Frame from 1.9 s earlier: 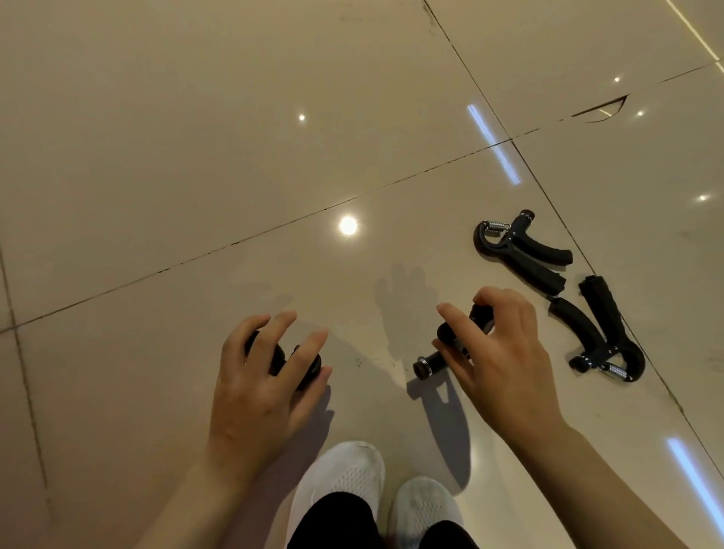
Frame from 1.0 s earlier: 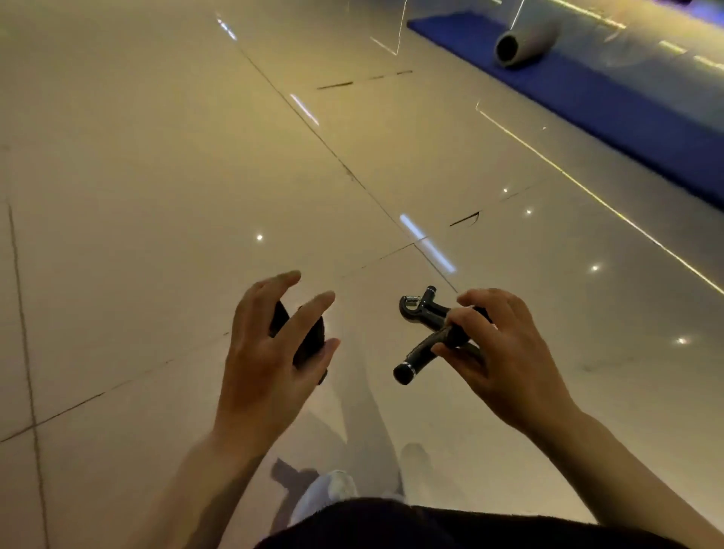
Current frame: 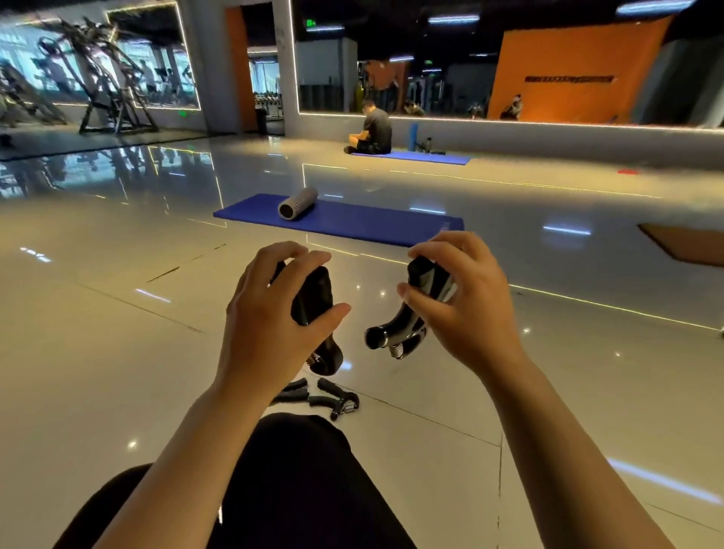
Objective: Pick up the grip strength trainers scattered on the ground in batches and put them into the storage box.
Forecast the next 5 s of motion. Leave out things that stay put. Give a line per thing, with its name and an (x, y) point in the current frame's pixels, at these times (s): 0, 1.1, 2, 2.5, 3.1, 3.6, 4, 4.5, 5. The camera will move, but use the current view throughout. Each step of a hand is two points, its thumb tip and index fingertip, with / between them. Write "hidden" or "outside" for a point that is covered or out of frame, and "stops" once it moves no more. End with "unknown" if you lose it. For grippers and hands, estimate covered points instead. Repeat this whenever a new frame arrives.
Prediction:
black grip strength trainer: (313, 317) (666, 397) outside hidden hidden hidden hidden hidden hidden
black grip strength trainer: (409, 311) outside hidden hidden hidden hidden hidden hidden hidden
left hand: (345, 308)/(319, 257) (709, 411)/(702, 363) outside unknown
right hand: (397, 285)/(407, 252) outside unknown

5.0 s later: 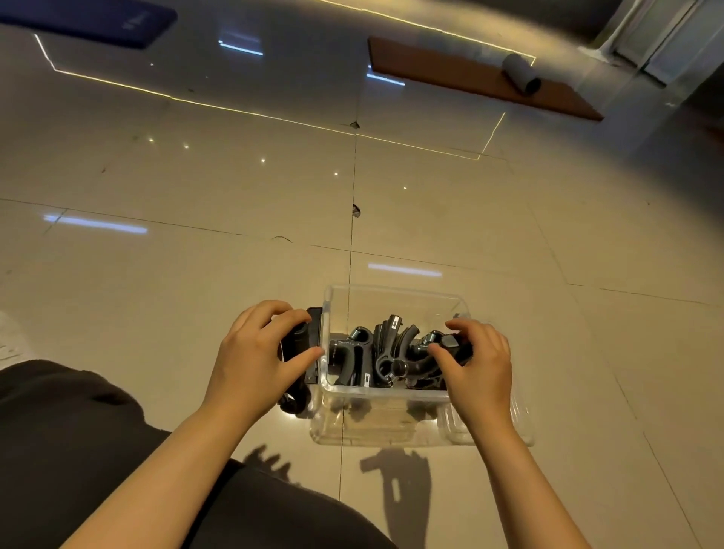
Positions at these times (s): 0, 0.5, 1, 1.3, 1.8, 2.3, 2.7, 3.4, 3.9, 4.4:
black grip strength trainer: (295, 364) (358, 341) (370, 334) (376, 335) (379, 334) (370, 337) (364, 353) (354, 348) (348, 357) (352, 358)
black grip strength trainer: (436, 357) (428, 325) (428, 344) (429, 356) stops
left hand: (317, 354)/(305, 321) (367, 338)/(348, 320) (368, 324)/(346, 311) (383, 334)/(366, 320) (388, 323)/(368, 313) (368, 324)/(339, 304) (364, 374)/(330, 330) (368, 360)/(346, 320) (318, 307)/(305, 284) (233, 272)/(231, 252)
right hand: (432, 345)/(443, 325) (429, 321)/(426, 300) (410, 329)/(402, 318) (420, 335)/(410, 330) (382, 352)/(371, 328) (390, 343)/(375, 336) (381, 357)/(369, 355) (366, 352)/(360, 342) (338, 374)/(342, 335) (328, 313)/(332, 302)

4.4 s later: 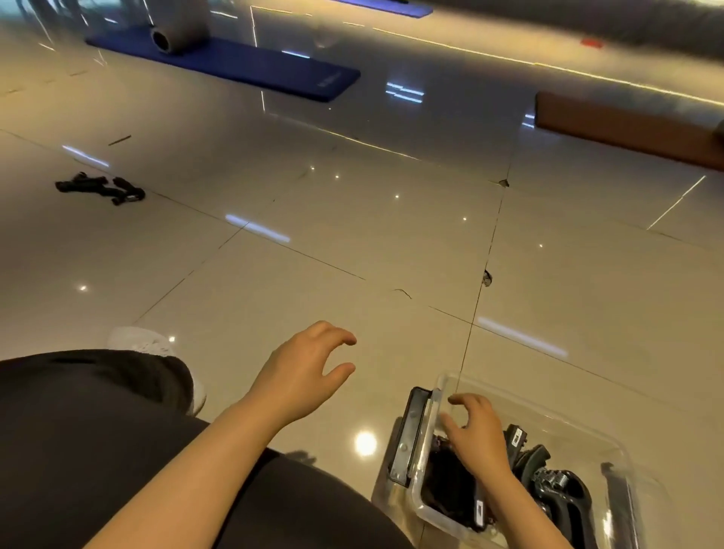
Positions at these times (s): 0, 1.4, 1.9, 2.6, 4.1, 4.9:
black grip strength trainer: (81, 183) (81, 183) (81, 183) (81, 183) (86, 196) (60, 164)
black grip strength trainer: (123, 191) (123, 191) (123, 191) (123, 191) (133, 189) (102, 156)
left hand: (355, 358)/(359, 334) outside outside outside (92, 201)/(105, 189) (61, 154)/(63, 152)
right hand: (438, 413)/(445, 399) (101, 167)/(104, 163) (10, 138)/(16, 136) (66, 120)/(71, 118) (125, 198)/(131, 181) (89, 162)/(115, 143)

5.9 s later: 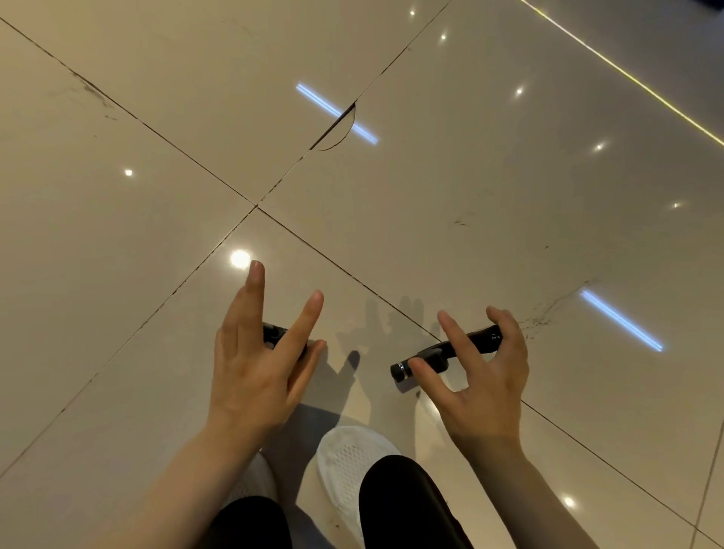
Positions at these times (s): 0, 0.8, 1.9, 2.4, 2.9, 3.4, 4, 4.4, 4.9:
black grip strength trainer: (277, 340) (255, 336) hidden hidden hidden hidden hidden hidden hidden
left hand: (317, 330)/(313, 290) (300, 322)/(299, 286) unknown
right hand: (415, 356)/(434, 317) (408, 333)/(410, 331) unknown

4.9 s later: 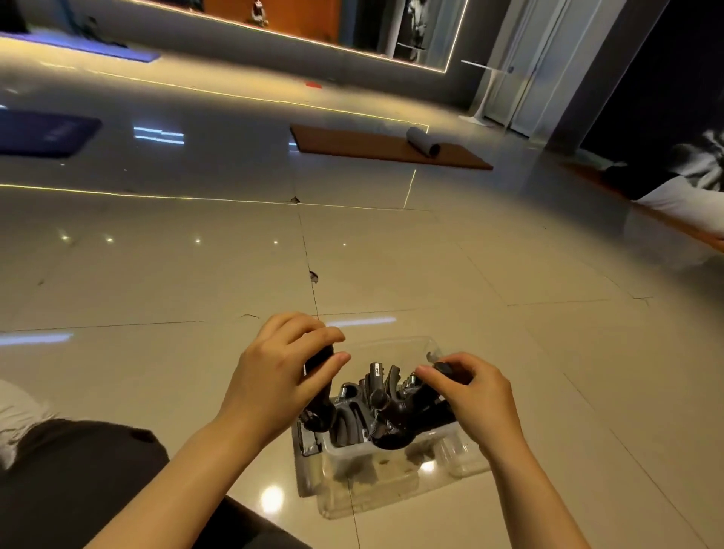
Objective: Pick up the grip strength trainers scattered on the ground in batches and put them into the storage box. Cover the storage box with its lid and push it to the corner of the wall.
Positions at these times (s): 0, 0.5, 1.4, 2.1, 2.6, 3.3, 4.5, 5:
black grip strength trainer: (318, 385) (354, 381) (350, 398) (361, 389) (378, 400) (349, 407) (344, 414) (345, 410)
black grip strength trainer: (416, 408) (444, 384) (424, 394) stops
left hand: (346, 355)/(340, 339) (388, 344)/(376, 338) (371, 364)/(362, 362) (376, 358)/(365, 355) (397, 371)/(391, 364) (365, 419)/(341, 386) (368, 442)/(346, 412) (440, 405)/(423, 375)
right hand: (418, 366)/(429, 371) (448, 365)/(455, 364) (423, 419)/(424, 395) (387, 391)/(381, 373) (390, 387)/(375, 372) (379, 409)/(361, 409) (360, 430)/(354, 404) (472, 391)/(468, 378)

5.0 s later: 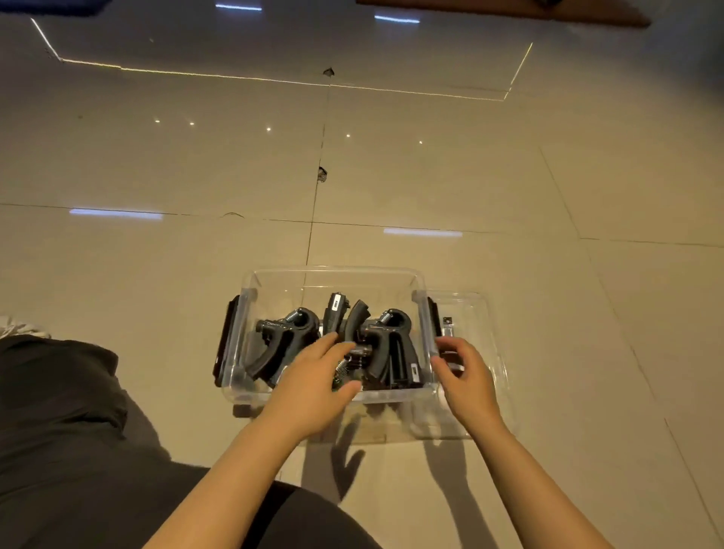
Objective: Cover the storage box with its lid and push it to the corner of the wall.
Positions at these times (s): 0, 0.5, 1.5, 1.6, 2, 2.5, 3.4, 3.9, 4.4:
black grip strength trainer: (284, 344) (284, 344) (284, 344) (284, 344) (284, 344) (284, 344) (283, 341) (281, 341) (270, 350)
clear plastic box lid with black handle: (455, 360) (455, 360) (451, 335) (449, 334) (452, 332) (450, 330) (440, 291) (437, 296) (352, 278)
left hand: (363, 375)/(357, 328) (406, 452)/(399, 381) (394, 431)/(391, 379) (384, 412)/(378, 366) (324, 377)/(302, 354) (331, 383)/(313, 366) (302, 374)/(297, 333) (297, 377)/(293, 330) (247, 323)/(247, 304)
right hand: (433, 358)/(434, 339) (506, 434)/(535, 422) (505, 388)/(496, 391) (495, 391)/(485, 393) (498, 387)/(495, 393) (481, 389)/(477, 392) (477, 366)/(476, 358) (474, 362)/(474, 356) (439, 349)/(438, 326)

